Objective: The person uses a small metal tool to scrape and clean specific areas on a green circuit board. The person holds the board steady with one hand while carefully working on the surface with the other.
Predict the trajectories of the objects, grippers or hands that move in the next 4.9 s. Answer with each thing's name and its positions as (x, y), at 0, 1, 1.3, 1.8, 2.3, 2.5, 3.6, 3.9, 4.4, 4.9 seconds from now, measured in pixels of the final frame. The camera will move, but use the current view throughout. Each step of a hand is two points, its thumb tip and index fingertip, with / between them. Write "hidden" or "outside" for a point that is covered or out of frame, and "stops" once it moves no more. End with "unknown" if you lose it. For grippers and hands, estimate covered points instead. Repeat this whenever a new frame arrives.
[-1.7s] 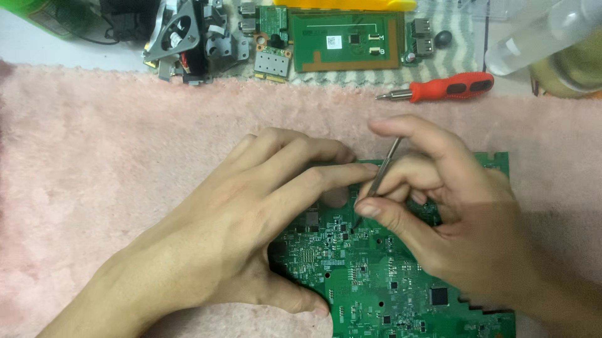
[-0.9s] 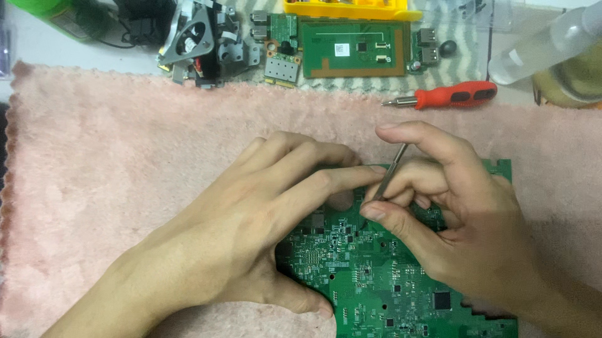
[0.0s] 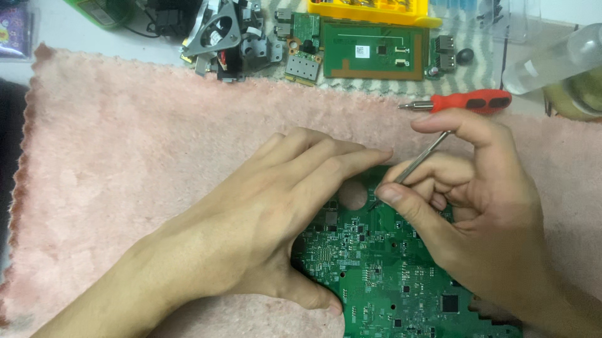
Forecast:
thin silver precision screwdriver: (410, 170) (411, 170) (411, 172) (412, 169) (412, 171) (413, 169) (411, 168) (408, 171) (406, 167) (422, 153)
left hand: (336, 325)/(379, 157) (341, 327)/(380, 156) (338, 324)/(384, 167) (341, 324)/(383, 172) (346, 325)/(391, 173) (348, 318)/(392, 173) (345, 318)/(395, 181) (350, 320)/(395, 180) (345, 325)/(395, 179) (348, 332)/(388, 162)
right hand: (385, 193)/(415, 127) (384, 193)/(417, 125) (384, 194)/(419, 124) (388, 191)/(423, 121) (385, 192)/(419, 123) (385, 192)/(416, 122) (385, 190)/(415, 127) (383, 191)/(412, 122) (380, 189)/(407, 119) (396, 182)/(428, 76)

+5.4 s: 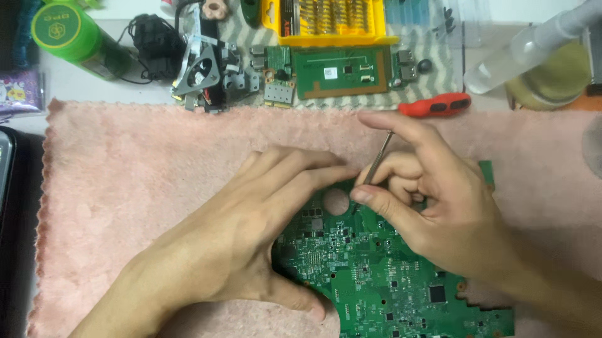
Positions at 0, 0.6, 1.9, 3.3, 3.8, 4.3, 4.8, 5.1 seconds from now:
thin silver precision screwdriver: (373, 169) (375, 166) (368, 174) (376, 173) (379, 169) (370, 187) (368, 192) (366, 197)
left hand: (326, 325)/(351, 174) (326, 313)/(345, 164) (336, 316)/(351, 169) (330, 318)/(349, 173) (329, 318)/(349, 173) stops
right hand: (357, 198)/(363, 116) (355, 195)/(361, 119) (351, 200)/(353, 131) (356, 197)/(369, 126) (359, 196)/(369, 122) (354, 216)/(354, 143) (353, 218)/(353, 148) (353, 219)/(351, 148)

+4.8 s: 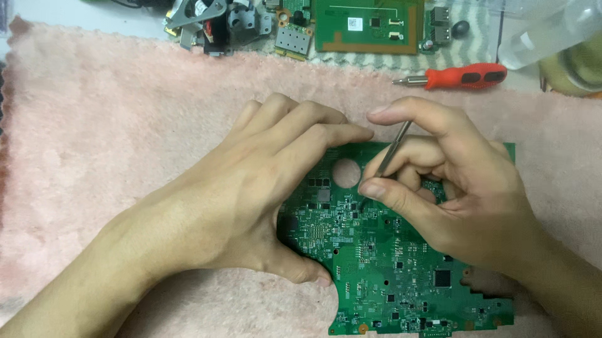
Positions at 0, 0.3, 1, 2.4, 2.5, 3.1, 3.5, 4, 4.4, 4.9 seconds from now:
thin silver precision screwdriver: (386, 163) (383, 168) (384, 163) (483, 175) (495, 184) (502, 255) (464, 259) (428, 310) stops
left hand: (324, 298)/(371, 138) (325, 298)/(367, 137) (326, 298)/(371, 138) (317, 161)/(321, 158) (317, 169)/(321, 161) (327, 174)/(313, 160) (322, 162)/(314, 155) (328, 157)/(313, 155) (326, 154)/(313, 158) (326, 155)/(315, 161)
right hand: (364, 191)/(374, 112) (365, 193)/(373, 112) (363, 190)/(373, 113) (436, 173)/(461, 171) (443, 181)/(474, 178) (457, 248)/(496, 259) (417, 268)/(436, 272) (382, 299)/(409, 311) (386, 297)/(421, 311) (379, 294)/(423, 310)

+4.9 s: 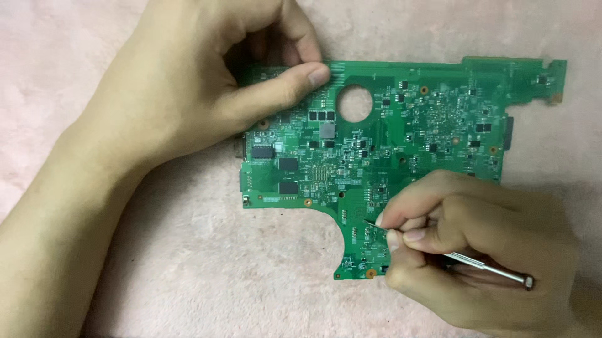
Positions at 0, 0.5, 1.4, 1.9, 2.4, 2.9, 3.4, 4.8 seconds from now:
left hand: (325, 74)/(310, 82) (324, 73)/(310, 80) (322, 73)/(313, 77) (324, 71)/(313, 78) (327, 71)/(312, 72) (326, 74)/(311, 71) stops
right hand: (387, 237)/(438, 253) (392, 231)/(438, 257) (385, 231)/(430, 254) (379, 231)/(424, 254) (383, 228)/(432, 247) (379, 232)/(433, 252) (377, 236)/(422, 261) (383, 230)/(420, 247)

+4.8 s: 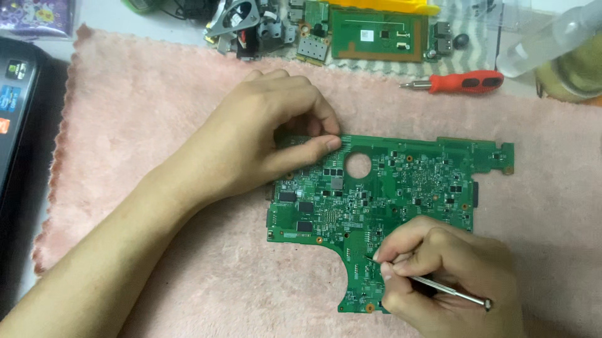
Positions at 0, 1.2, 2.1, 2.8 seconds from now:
right hand: (380, 266)/(410, 279) (378, 264)/(408, 281) (378, 275)/(419, 293) (372, 282)/(409, 295)

